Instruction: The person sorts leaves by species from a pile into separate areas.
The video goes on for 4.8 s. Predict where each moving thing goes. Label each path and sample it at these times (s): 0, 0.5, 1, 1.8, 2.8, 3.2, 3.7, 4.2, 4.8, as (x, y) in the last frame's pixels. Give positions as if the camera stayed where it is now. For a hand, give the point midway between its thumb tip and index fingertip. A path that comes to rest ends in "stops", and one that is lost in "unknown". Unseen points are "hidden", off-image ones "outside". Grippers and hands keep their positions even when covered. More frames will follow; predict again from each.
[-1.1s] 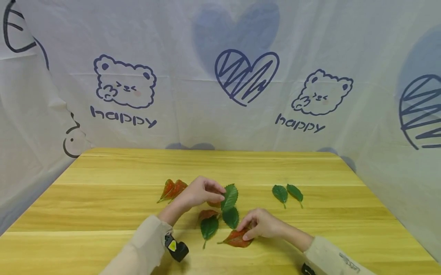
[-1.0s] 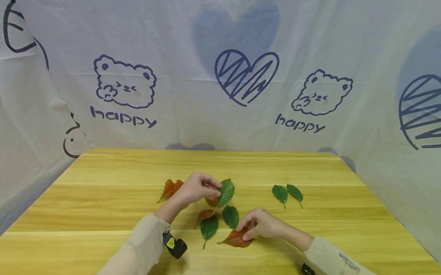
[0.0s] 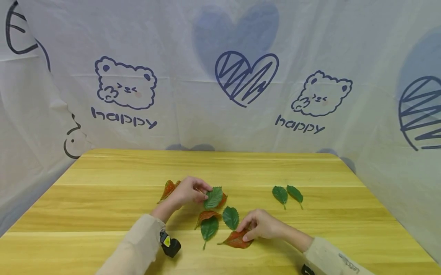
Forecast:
broad green leaf: (214, 198) (216, 205) (218, 206) stops
curled red leaf: (222, 200) (222, 200) (222, 200) (217, 195) (213, 183) (202, 180) (195, 183) (194, 190) (194, 193)
left hand: (209, 191) (213, 193) (214, 195) (209, 193) (210, 177) (205, 176) (198, 177) (195, 182) (197, 182)

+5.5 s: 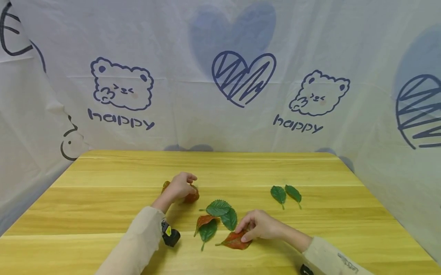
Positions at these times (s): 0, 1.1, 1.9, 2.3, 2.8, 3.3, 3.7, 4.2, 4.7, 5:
left hand: (196, 182) (203, 193) (209, 212) (211, 219) stops
right hand: (236, 232) (237, 232) (236, 232) (237, 233) (236, 233) (238, 232) (238, 216) (226, 204) (224, 203) (223, 206)

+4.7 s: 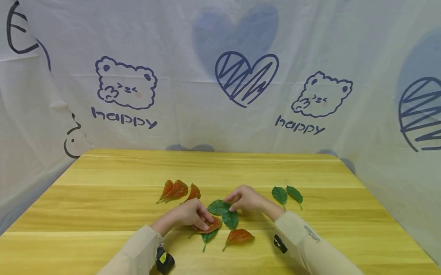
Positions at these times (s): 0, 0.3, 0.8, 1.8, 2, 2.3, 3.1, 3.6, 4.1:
broad green leaf: (219, 207) (218, 208) (218, 209) (237, 191) (240, 189) (245, 190) (262, 190) (278, 185) (295, 181)
right hand: (225, 203) (224, 206) (221, 207) (231, 191) (235, 189) (240, 191) (260, 188) (276, 181) (288, 178)

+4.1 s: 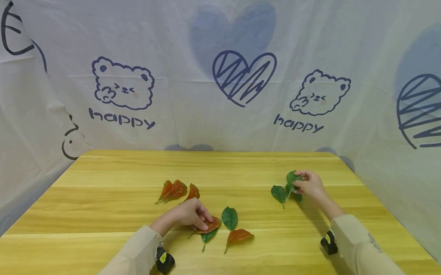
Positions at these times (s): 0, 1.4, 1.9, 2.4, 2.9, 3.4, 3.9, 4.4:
broad green leaf: (294, 180) (306, 191) stops
right hand: (287, 176) (302, 190) (298, 184) (280, 186) (266, 192) (252, 200) (239, 215) (236, 226)

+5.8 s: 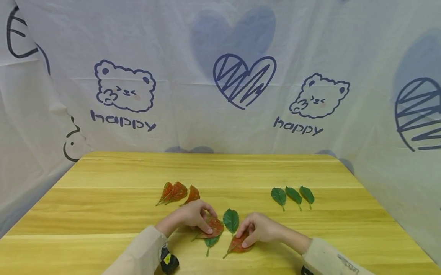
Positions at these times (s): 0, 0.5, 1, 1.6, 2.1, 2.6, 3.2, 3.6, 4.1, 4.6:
broad red leaf: (212, 227) (214, 222) (207, 220) (198, 217) (183, 214) (167, 212) (158, 214) stops
left hand: (214, 220) (215, 213) (209, 213) (198, 210) (185, 206) (170, 203) (160, 206) (161, 205) (160, 196) (177, 195)

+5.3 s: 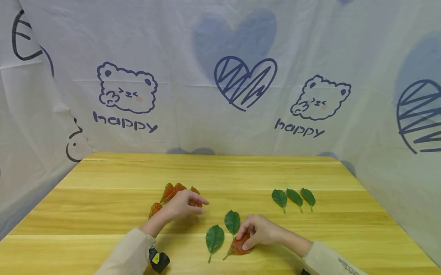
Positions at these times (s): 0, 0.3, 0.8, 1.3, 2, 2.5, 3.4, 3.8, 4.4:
oval green leaf: (215, 238) (215, 238) (215, 238) (215, 238) (215, 238) (215, 238) (214, 238) (218, 239) (227, 234)
left hand: (205, 203) (216, 208) (224, 213) stops
right hand: (238, 239) (238, 239) (238, 238) (238, 238) (228, 230) (221, 231) (218, 234) (219, 231) (228, 226)

